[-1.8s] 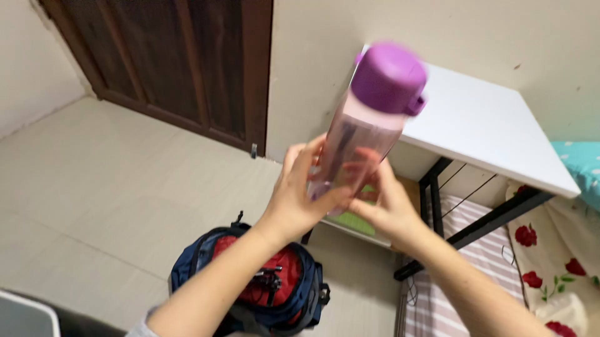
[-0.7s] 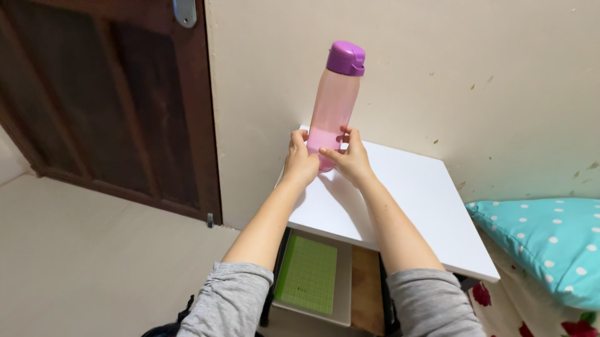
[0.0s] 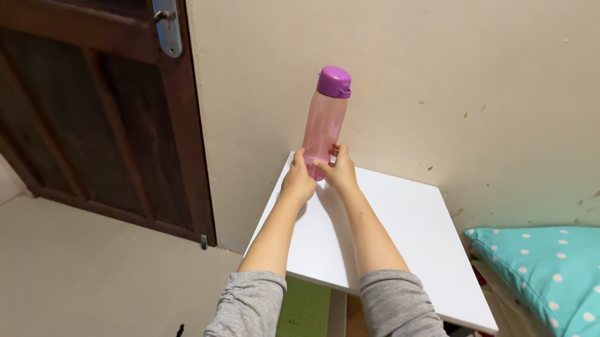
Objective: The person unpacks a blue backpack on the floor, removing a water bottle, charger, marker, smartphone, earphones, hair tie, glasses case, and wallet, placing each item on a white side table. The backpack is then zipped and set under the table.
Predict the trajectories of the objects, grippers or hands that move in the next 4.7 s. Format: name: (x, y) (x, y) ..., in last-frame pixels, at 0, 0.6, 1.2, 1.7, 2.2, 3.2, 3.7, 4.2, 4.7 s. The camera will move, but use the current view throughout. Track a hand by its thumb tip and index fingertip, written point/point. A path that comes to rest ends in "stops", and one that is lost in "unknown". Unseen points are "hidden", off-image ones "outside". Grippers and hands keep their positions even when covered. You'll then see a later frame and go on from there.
left hand: (308, 178)/(300, 149) (314, 181)/(293, 143) (309, 191)/(302, 157) (221, 312)/(224, 282) outside outside outside outside outside
right hand: (314, 163)/(335, 145) (316, 163)/(349, 141) (308, 189)/(319, 152) (241, 309)/(228, 279) outside outside outside outside outside

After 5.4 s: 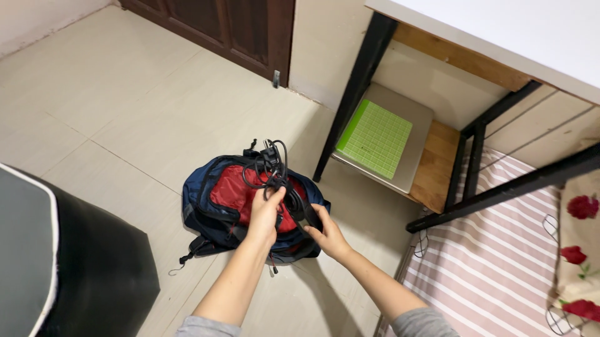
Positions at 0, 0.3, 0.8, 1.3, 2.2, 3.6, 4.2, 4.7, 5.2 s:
black laptop charger with cable: (285, 187) (328, 189) (415, 172) (447, 166) (441, 157) (438, 150) stops
left hand: (282, 188)/(280, 188) (342, 214)/(322, 182) (404, 219)/(398, 181) (419, 208)/(428, 186) (414, 203)/(430, 176) (318, 181)/(324, 154) (268, 226)/(266, 202) (270, 238)/(265, 208) (269, 239)/(266, 211)
right hand: (305, 228)/(308, 208) (334, 241)/(338, 219) (399, 224)/(412, 205) (434, 195)/(448, 184) (433, 187)/(439, 178) (347, 199)/(346, 171) (294, 223)/(283, 209) (285, 214)/(287, 209) (286, 211)/(290, 206)

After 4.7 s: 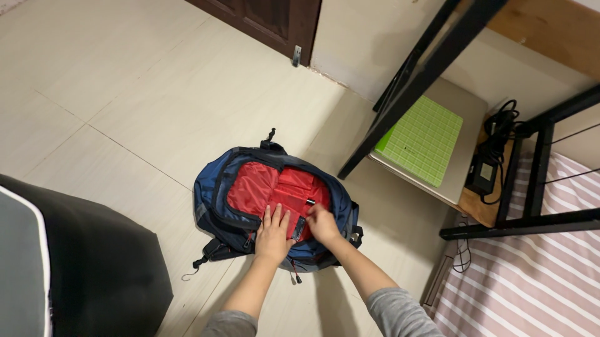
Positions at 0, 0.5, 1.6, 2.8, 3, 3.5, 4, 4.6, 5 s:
black marker with white label: (310, 202) (308, 211) (372, 218) (460, 164) (454, 161) stops
left hand: (293, 243)/(287, 210) (291, 244)/(289, 212) (353, 244)/(359, 224) (417, 207)/(431, 174) (417, 208)/(430, 173) (422, 210)/(433, 175) (400, 204)/(408, 180) (297, 216)/(294, 195) (289, 230)/(283, 197)
right hand: (308, 215)/(310, 210) (309, 211)/(313, 206) (397, 205)/(393, 195) (450, 182)/(455, 172) (446, 177)/(454, 170) (453, 182)/(457, 171) (438, 183)/(437, 173) (349, 209)/(346, 201) (315, 222)/(308, 211)

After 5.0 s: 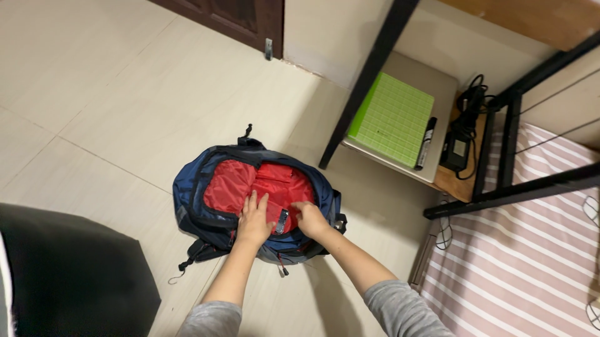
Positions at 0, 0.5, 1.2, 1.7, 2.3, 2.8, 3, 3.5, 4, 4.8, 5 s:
black smartphone: (282, 221) (283, 224) (289, 219) (311, 217) (329, 207) (313, 172) (318, 161) (419, 26) outside outside outside
left hand: (274, 225)/(265, 193) (265, 232)/(264, 199) (270, 233)/(262, 198) (266, 230)/(258, 202) (307, 215)/(317, 205) (299, 199)/(299, 177) (304, 200)/(303, 166) (369, 93)/(366, 51) outside outside outside
right hand: (299, 215)/(291, 204) (294, 220)/(290, 211) (291, 217)/(293, 210) (335, 210)/(330, 200) (352, 175)/(346, 168) (328, 199)/(325, 172) (340, 185)/(337, 158) (438, 89)/(419, 52) (560, 2)/outside (517, 1)/outside (506, 5)/outside

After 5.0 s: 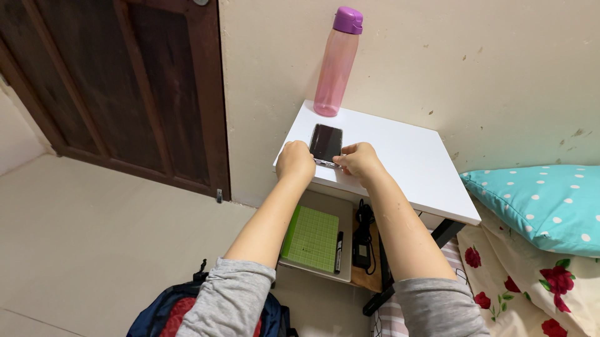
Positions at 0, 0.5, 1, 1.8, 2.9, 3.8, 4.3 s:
left hand: (309, 155)/(306, 158) (305, 165)/(305, 139) (277, 220)/(278, 194) outside/(225, 311) outside/(216, 312) outside/(226, 314) (240, 308)/(233, 298)
right hand: (335, 159)/(342, 152) (339, 154)/(357, 139) (306, 235)/(301, 211) (254, 312)/(250, 299) (247, 293)/(245, 291) (265, 307)/(264, 308) (265, 316)/(263, 315)

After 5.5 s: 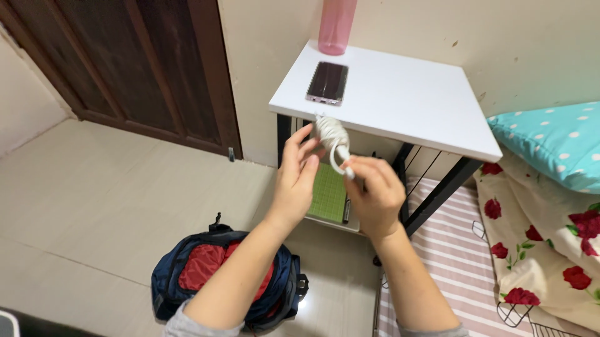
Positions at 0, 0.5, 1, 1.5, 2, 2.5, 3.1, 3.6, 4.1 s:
coiled white earphones: (333, 140) (369, 92) (353, 93) (355, 88) (355, 88) (355, 88) hidden hidden hidden
left hand: (314, 157)/(309, 128) (332, 114)/(335, 96) (326, 110)/(319, 93) (326, 114)/(321, 90) (305, 178)/(310, 153) (245, 244)/(248, 226) (235, 275)/(231, 251) (231, 276)/(220, 249) (227, 271)/(217, 248)
right hand: (346, 168)/(351, 165) (374, 111)/(378, 106) (358, 109)/(356, 104) (368, 117)/(362, 100) (329, 173)/(319, 159) (276, 242)/(267, 233) (260, 260)/(252, 247) (252, 254)/(245, 251) (245, 259)/(244, 263)

